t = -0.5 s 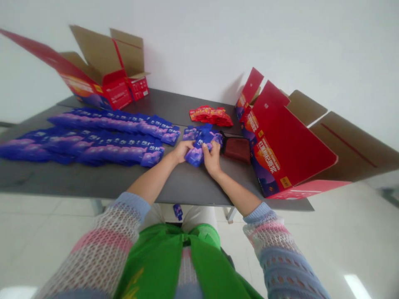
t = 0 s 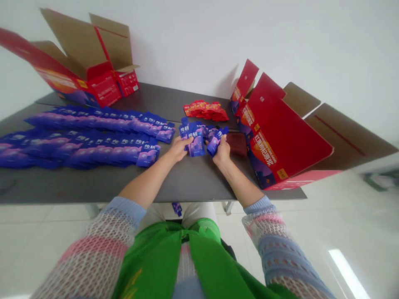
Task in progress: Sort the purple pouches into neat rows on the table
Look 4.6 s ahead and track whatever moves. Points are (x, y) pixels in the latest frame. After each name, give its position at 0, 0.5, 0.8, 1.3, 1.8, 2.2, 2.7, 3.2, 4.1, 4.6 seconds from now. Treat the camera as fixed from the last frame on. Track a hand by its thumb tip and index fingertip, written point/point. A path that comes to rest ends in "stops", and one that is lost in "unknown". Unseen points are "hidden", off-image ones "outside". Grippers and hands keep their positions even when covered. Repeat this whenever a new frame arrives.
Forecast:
bunch of purple pouches: (198, 141) (198, 144) (204, 142) (203, 141) (200, 142) (203, 144) (202, 145) (206, 144) (213, 141) (220, 138)
left hand: (197, 139)/(193, 136) (199, 140)/(195, 137) (190, 139)/(191, 139) (207, 155)/(204, 142) (190, 148)/(189, 137) (185, 135)/(181, 123) (191, 132)/(181, 126) (185, 125)/(181, 129) (205, 131)/(192, 129) (201, 126)/(199, 128)
right hand: (225, 133)/(217, 137) (204, 136)/(206, 141) (215, 131)/(212, 141) (209, 132)/(210, 141) (190, 145)/(201, 135) (194, 142)/(201, 139) (195, 146)/(203, 138) (200, 139)/(202, 140) (209, 133)/(211, 134) (215, 129)/(218, 131)

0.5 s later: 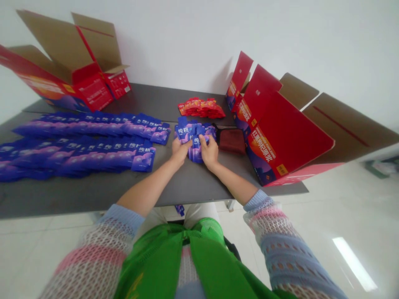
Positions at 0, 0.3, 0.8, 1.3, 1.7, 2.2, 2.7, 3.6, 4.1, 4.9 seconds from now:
bunch of purple pouches: (194, 144) (200, 141) (200, 140) (197, 141) (200, 143) (199, 144) (202, 142) (210, 139) (218, 136) (189, 150)
left hand: (195, 139)/(191, 137) (186, 138)/(187, 139) (204, 154)/(201, 141) (187, 148)/(184, 137) (180, 135)/(176, 123) (187, 132)/(176, 126) (180, 125)/(176, 128) (201, 129)/(188, 128) (196, 124)/(195, 127) (190, 170)/(188, 159)
right hand: (200, 135)/(202, 140) (211, 129)/(208, 140) (205, 130)/(206, 139) (185, 145)/(197, 134) (190, 142)/(197, 138) (191, 145)/(199, 137) (196, 139)/(198, 139) (205, 131)/(207, 133) (211, 127)/(214, 129) (177, 166)/(196, 134)

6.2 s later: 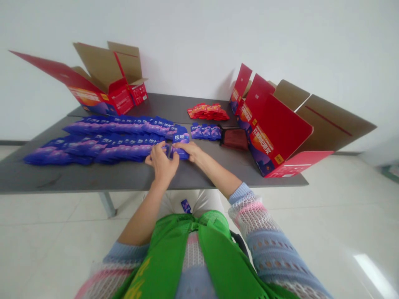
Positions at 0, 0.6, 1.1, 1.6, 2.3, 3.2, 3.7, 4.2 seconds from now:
bunch of purple pouches: (180, 145) (175, 148) (180, 150) (185, 149) (185, 148) (192, 156) stops
left hand: (175, 153)/(166, 143) (183, 161)/(178, 145) (179, 153)/(170, 139) (188, 155)/(173, 137) (186, 152)/(178, 144) (165, 128)/(163, 131) (198, 133)/(190, 130) (201, 125)/(196, 126)
right hand: (170, 145)/(176, 144) (176, 151)/(182, 152) (185, 157)/(196, 152) (191, 152)/(195, 147) (188, 155)/(188, 148) (209, 146)/(211, 144) (224, 125)/(221, 124) (216, 129)/(214, 126)

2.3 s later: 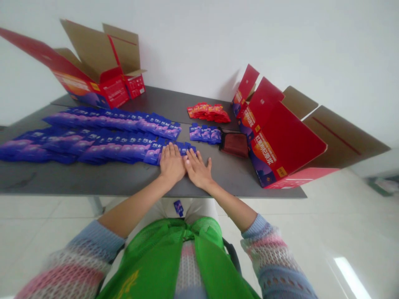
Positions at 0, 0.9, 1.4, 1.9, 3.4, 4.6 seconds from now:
bunch of purple pouches: (183, 151) (190, 160) stops
bunch of purple pouches: (205, 134) (205, 134) (207, 134) (206, 133) (222, 130) (227, 132)
left hand: (184, 156)/(175, 145) (162, 128)/(160, 131) (197, 134)/(189, 130) (202, 126)/(196, 126) (217, 124)/(219, 125) (219, 127)/(218, 128)
right hand: (185, 159)/(186, 151) (208, 150)/(210, 148) (225, 129)/(223, 127) (217, 133)/(215, 129) (231, 126)/(231, 128) (224, 131)/(224, 131)

